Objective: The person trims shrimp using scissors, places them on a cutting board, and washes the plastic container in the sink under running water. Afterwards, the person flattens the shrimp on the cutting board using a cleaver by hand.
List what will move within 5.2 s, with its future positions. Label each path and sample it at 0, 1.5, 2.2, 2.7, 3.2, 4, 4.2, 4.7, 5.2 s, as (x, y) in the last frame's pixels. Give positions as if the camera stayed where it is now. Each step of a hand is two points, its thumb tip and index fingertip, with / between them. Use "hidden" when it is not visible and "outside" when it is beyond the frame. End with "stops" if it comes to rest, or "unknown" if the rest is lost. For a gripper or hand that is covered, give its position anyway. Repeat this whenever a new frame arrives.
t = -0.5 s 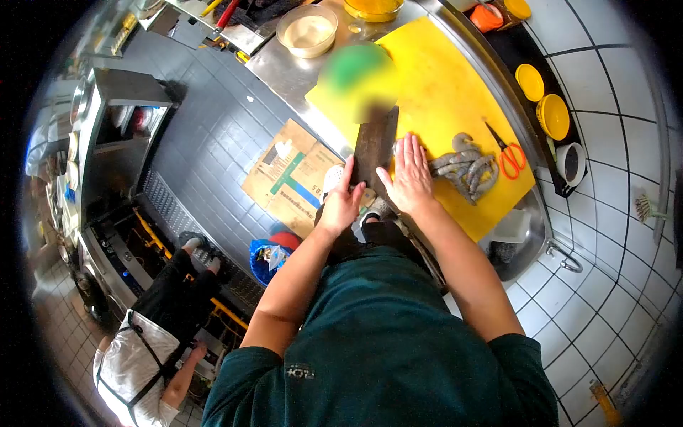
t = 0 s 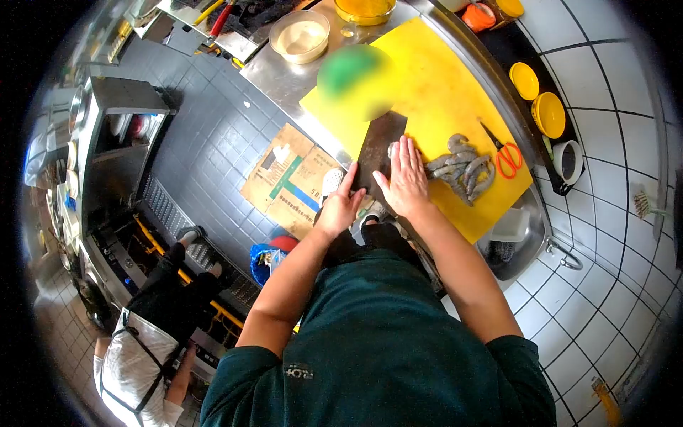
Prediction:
steel cleaver: (378, 155) (372, 174) (358, 169) (365, 176) (370, 171) (381, 149) (377, 164) (357, 172) (369, 170)
raw grey shrimp: hidden (432, 163) (400, 157) (396, 158) (395, 158) (395, 157) (395, 157) (406, 150) (525, 230)
left hand: (360, 195)/(351, 166) (357, 210)/(347, 180) (344, 209)/(332, 179) (353, 216)/(340, 187) (360, 209)/(345, 182) (365, 189)/(356, 161) (357, 200)/(351, 169) (340, 212)/(331, 182) (353, 209)/(342, 179)
right hand: (378, 170)/(399, 141) (432, 172)/(444, 155) (405, 163)/(404, 154) (383, 180)/(401, 149) (383, 177)/(400, 148) unknown

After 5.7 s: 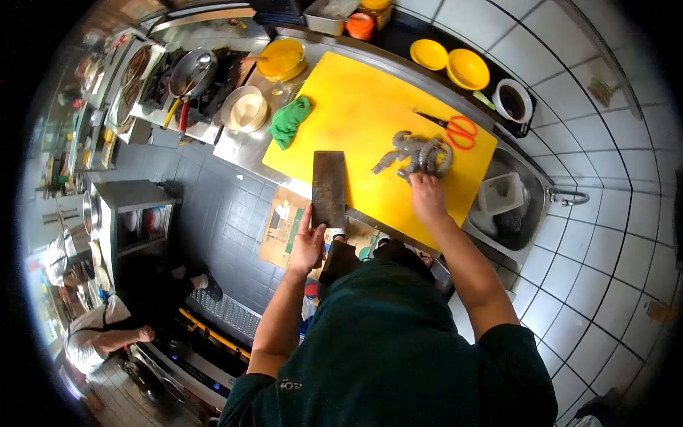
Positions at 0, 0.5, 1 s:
steel cleaver: (329, 192) (318, 196) (315, 196)
raw grey shrimp: (410, 174) (353, 174) (346, 172)
right hand: (416, 190)/(415, 178) (353, 168)/(354, 164) (349, 180)/(343, 162)

